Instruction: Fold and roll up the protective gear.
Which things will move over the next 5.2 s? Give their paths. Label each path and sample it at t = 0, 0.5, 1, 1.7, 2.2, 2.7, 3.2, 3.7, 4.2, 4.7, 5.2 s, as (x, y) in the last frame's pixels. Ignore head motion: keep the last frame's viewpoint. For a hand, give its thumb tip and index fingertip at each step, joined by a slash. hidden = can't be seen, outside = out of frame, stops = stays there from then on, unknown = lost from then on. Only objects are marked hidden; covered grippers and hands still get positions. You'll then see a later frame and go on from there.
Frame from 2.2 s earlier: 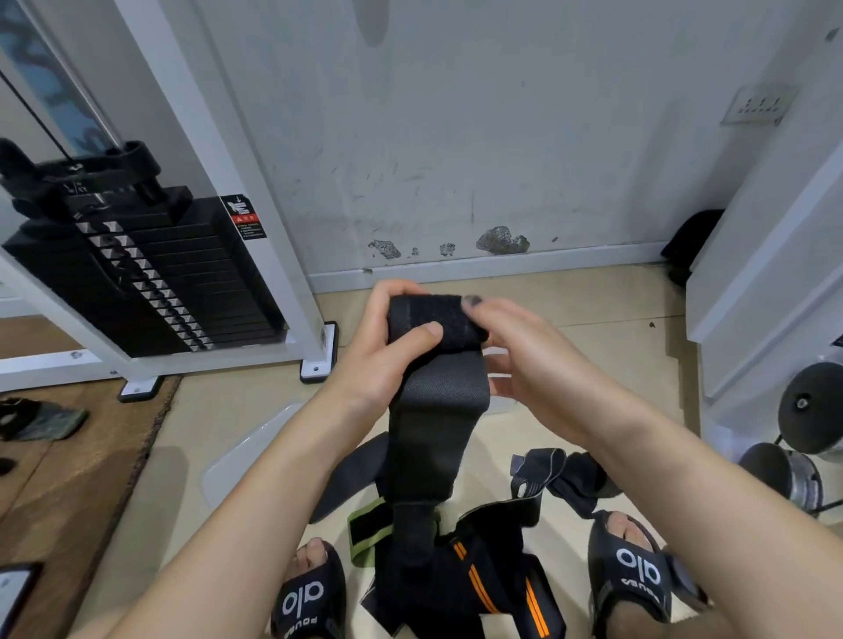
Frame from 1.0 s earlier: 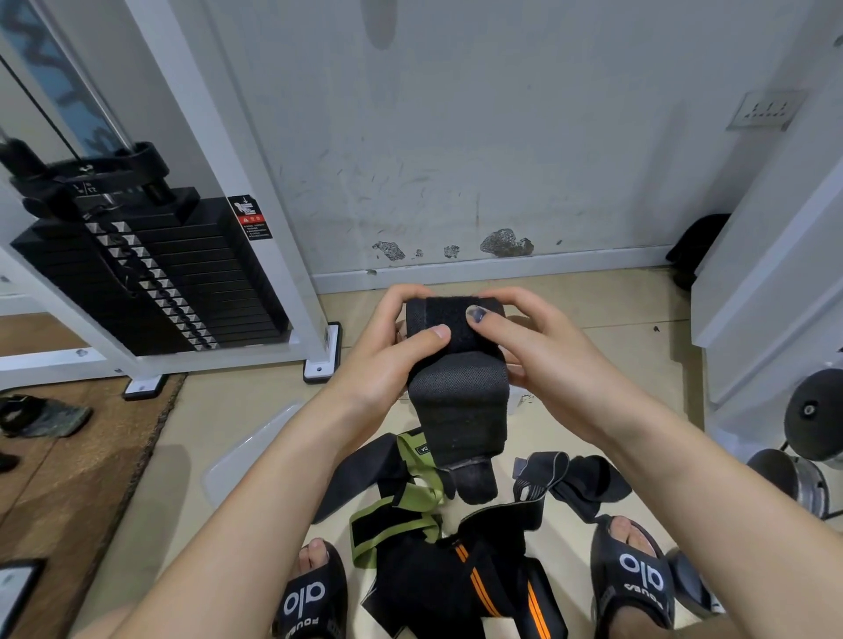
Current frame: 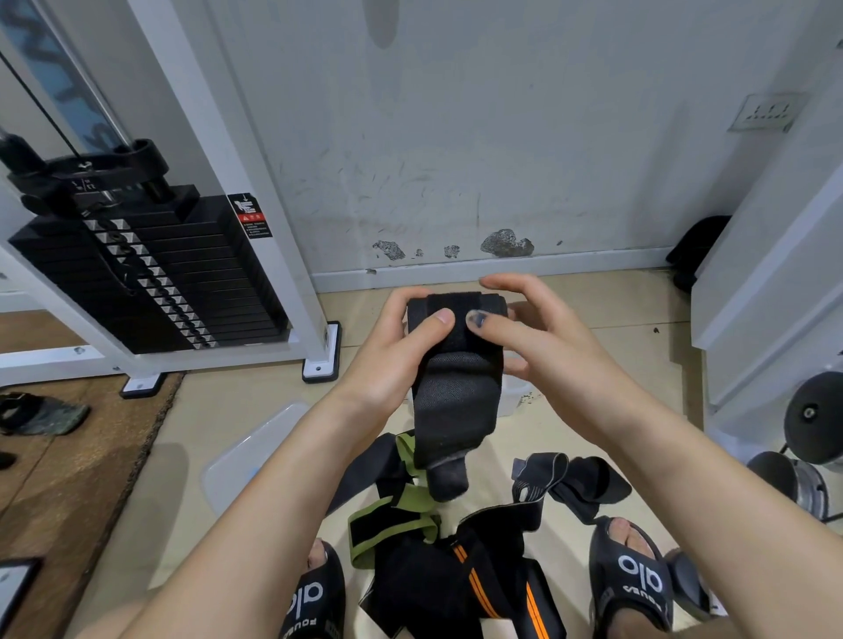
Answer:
black wrist wrap with yellow lettering: (456, 362) (463, 362) (452, 366) (461, 354) (450, 357) (462, 359) (445, 342) (441, 338) (435, 340) (450, 354) (450, 371)
left hand: (447, 314)/(446, 300) (453, 295)/(472, 307) (450, 310)/(460, 307) (464, 335)/(455, 307) (451, 321)/(445, 300) (465, 333)/(451, 299) (436, 310)/(448, 316) (445, 327)/(426, 311) (438, 329)/(454, 308) (439, 291)/(471, 326) (454, 325)/(464, 339)
right hand: (469, 319)/(473, 289) (473, 322)/(479, 295) (465, 343)/(476, 297) (465, 329)/(471, 295) (463, 352)/(468, 290) (470, 323)/(463, 303) (458, 351)/(463, 293) (465, 349)/(480, 294) (453, 359)/(454, 333) (464, 319)/(473, 318) (475, 314)/(450, 334)

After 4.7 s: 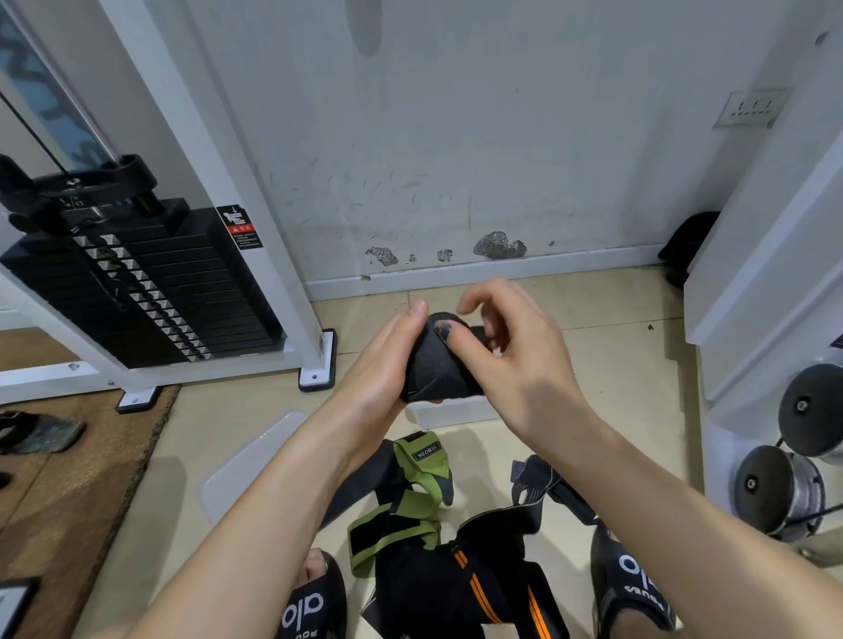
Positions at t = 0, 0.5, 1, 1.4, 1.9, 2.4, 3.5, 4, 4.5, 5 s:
black wrist wrap with yellow lettering: (437, 360) (439, 377) (459, 383) (535, 403) (577, 406) (567, 410) (565, 422) stops
gray-edged black wrap with striped end: (508, 519) (508, 519) (508, 519) (508, 519) (527, 501) (525, 510) (499, 440) (474, 488) (488, 500) (465, 538)
left hand: (424, 297)/(458, 331) (441, 331)/(452, 344) (452, 344)/(465, 348) (520, 358)/(529, 368) (553, 468)/(537, 445) (550, 483)/(534, 461) (444, 385)/(438, 402) (379, 448)/(396, 441) (345, 416)/(340, 420) (384, 563)/(383, 540)
right hand: (450, 325)/(459, 324) (463, 319)/(438, 340) (468, 314)/(450, 346) (539, 430)/(529, 384) (577, 424)/(581, 407) (572, 428)/(578, 405) (486, 408)/(483, 410) (429, 398)/(434, 421) (458, 469)/(449, 471) (463, 506)/(452, 505)

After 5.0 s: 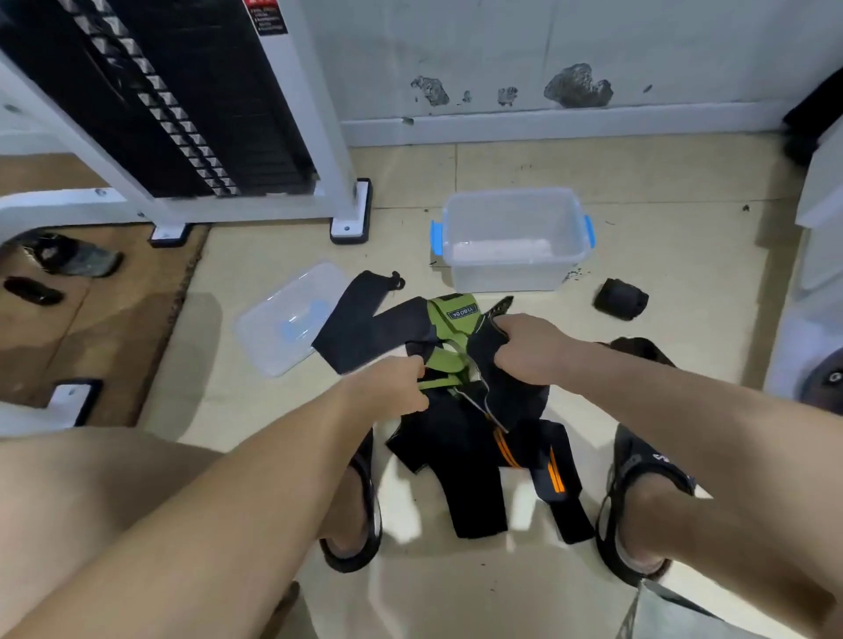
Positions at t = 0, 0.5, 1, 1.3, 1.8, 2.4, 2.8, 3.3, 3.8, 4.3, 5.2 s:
gray-edged black wrap with striped end: (507, 382) (461, 396) (476, 375) (509, 333) (605, 252) (674, 153) (627, 215) (626, 183) (613, 168) (614, 137) (494, 144)
gray-edged black wrap with striped end: (411, 443) (418, 440) (405, 454) (410, 361) (437, 259) (436, 261) (466, 239) (514, 236) (457, 245) (477, 247) (427, 205)
left hand: (414, 400)/(413, 381) (419, 457)/(402, 428) (408, 421)/(399, 426) (401, 317)/(399, 309) (416, 204)/(425, 187) (421, 181)/(460, 173) (471, 166)/(493, 160) (530, 113)/(523, 146) (452, 102)/(437, 90) (523, 64)/(563, 157) (460, 59)/(437, 102)
right hand: (508, 353)/(494, 352) (475, 379)/(464, 375) (485, 361)/(472, 347) (501, 313)/(478, 291) (592, 201)/(564, 134) (711, 128)/(685, 23) (631, 184)/(567, 167) (557, 106)/(579, 167) (603, 102)/(587, 87) (614, 70)/(591, 47) (499, 209)/(516, 187)

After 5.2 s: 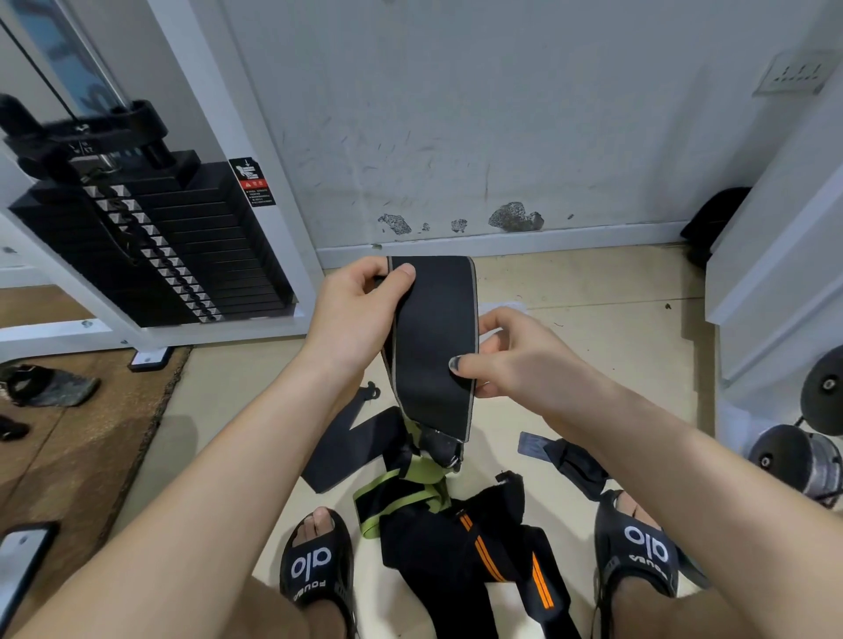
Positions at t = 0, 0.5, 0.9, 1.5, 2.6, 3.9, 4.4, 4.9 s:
gray-edged black wrap with striped end: (435, 336) (505, 334) (534, 317) (528, 290) (457, 328) (459, 371) (469, 389) (472, 357)
gray-edged black wrap with striped end: (393, 362) (397, 381) (397, 388) (440, 400) (365, 427) (396, 359) (425, 377) (434, 347)
left hand: (409, 266)/(394, 300) (381, 282)/(394, 314) (423, 312)/(409, 318) (495, 350)/(428, 319) (426, 266)/(434, 292) (362, 234)/(414, 243) (394, 234)/(442, 262) (419, 282)/(426, 272)
right hand: (447, 364)/(460, 343) (509, 279)/(509, 261) (552, 278)/(543, 274) (536, 291)/(516, 273) (520, 297)/(479, 242) (442, 343)/(440, 359) (457, 321)/(437, 340) (467, 303)/(445, 313)

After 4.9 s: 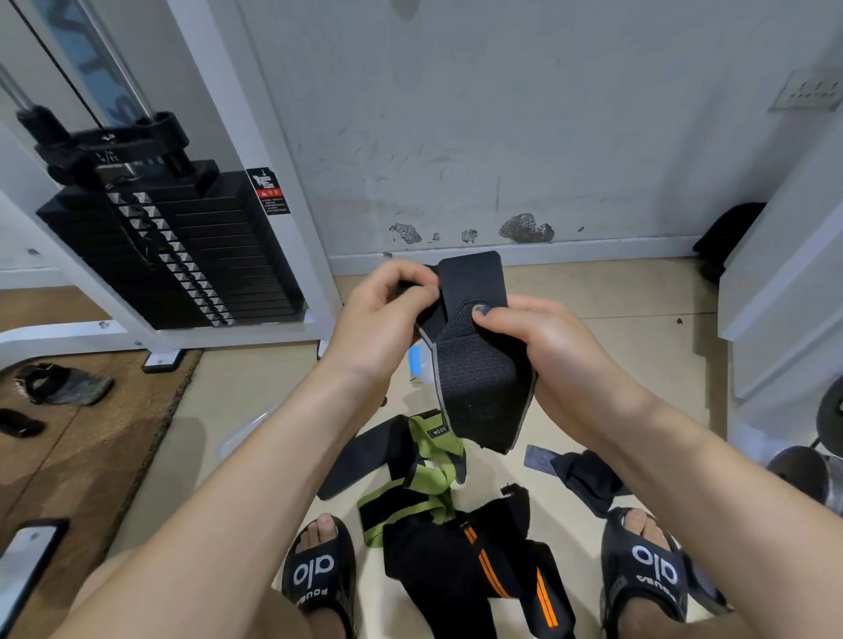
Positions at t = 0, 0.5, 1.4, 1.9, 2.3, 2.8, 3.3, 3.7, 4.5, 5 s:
gray-edged black wrap with striped end: (479, 369) (470, 394) (458, 383) (440, 359) (430, 357) (427, 368) (428, 369) (462, 394) (479, 400) (466, 364)
gray-edged black wrap with striped end: (441, 358) (442, 394) (438, 383) (429, 359) (421, 357) (418, 368) (419, 369) (452, 394) (471, 400) (456, 366)
left hand: (428, 294)/(435, 284) (420, 285)/(449, 269) (436, 269)/(447, 250) (406, 264)/(420, 241) (413, 247)/(404, 235) (374, 233)/(380, 224) (407, 235)/(376, 230) (425, 261)/(422, 278) (475, 319)/(456, 286) (438, 297)/(433, 269)
right hand: (475, 316)/(453, 325) (461, 333)/(445, 351) (453, 329)/(436, 353) (437, 340)/(447, 372) (441, 354)/(473, 391) (440, 359)/(463, 345) (445, 359)/(423, 359) (472, 328)/(450, 343) (493, 322)/(485, 316) (470, 351)/(466, 352)

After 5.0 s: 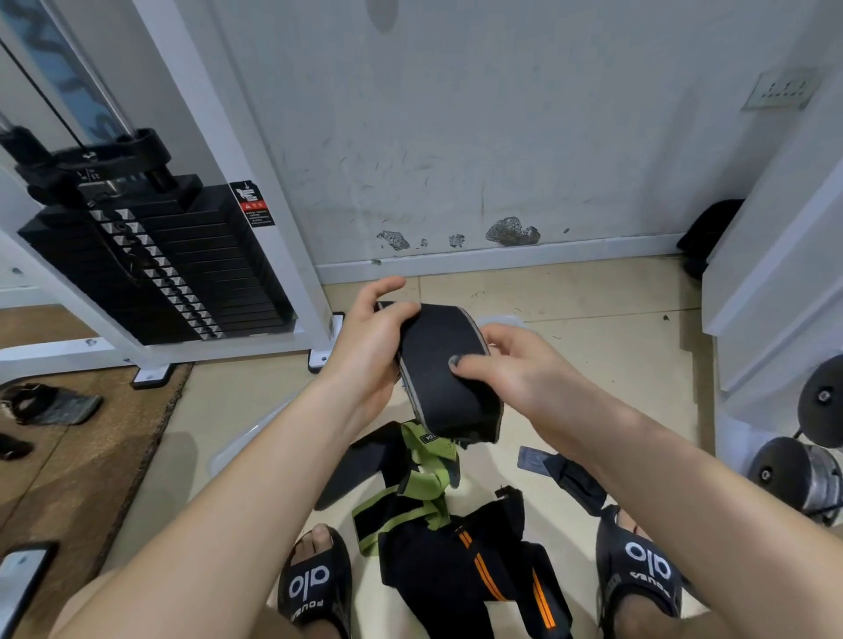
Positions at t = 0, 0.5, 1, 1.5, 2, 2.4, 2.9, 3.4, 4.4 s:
gray-edged black wrap with striped end: (448, 369) (479, 358) (453, 366) (465, 358) (470, 350) (465, 344) (448, 344) (449, 345) (456, 350)
gray-edged black wrap with striped end: (439, 372) (479, 371) (444, 376) (461, 371) (456, 377) (454, 374) (437, 374) (443, 375) (456, 373)
left hand: (418, 304)/(413, 277) (468, 372)/(464, 305) (444, 354)/(439, 288) (458, 350)/(457, 309) (417, 333)/(440, 308) (423, 309)/(431, 325) (417, 299)/(432, 294) (421, 304)/(448, 297) (439, 316)/(444, 290)
right hand: (451, 356)/(448, 358) (490, 318)/(481, 324) (466, 338)/(474, 298) (478, 325)/(480, 292) (496, 306)/(478, 300) (479, 311)/(472, 288) (472, 329)/(481, 284) (473, 331)/(471, 303) (469, 319)/(457, 298)

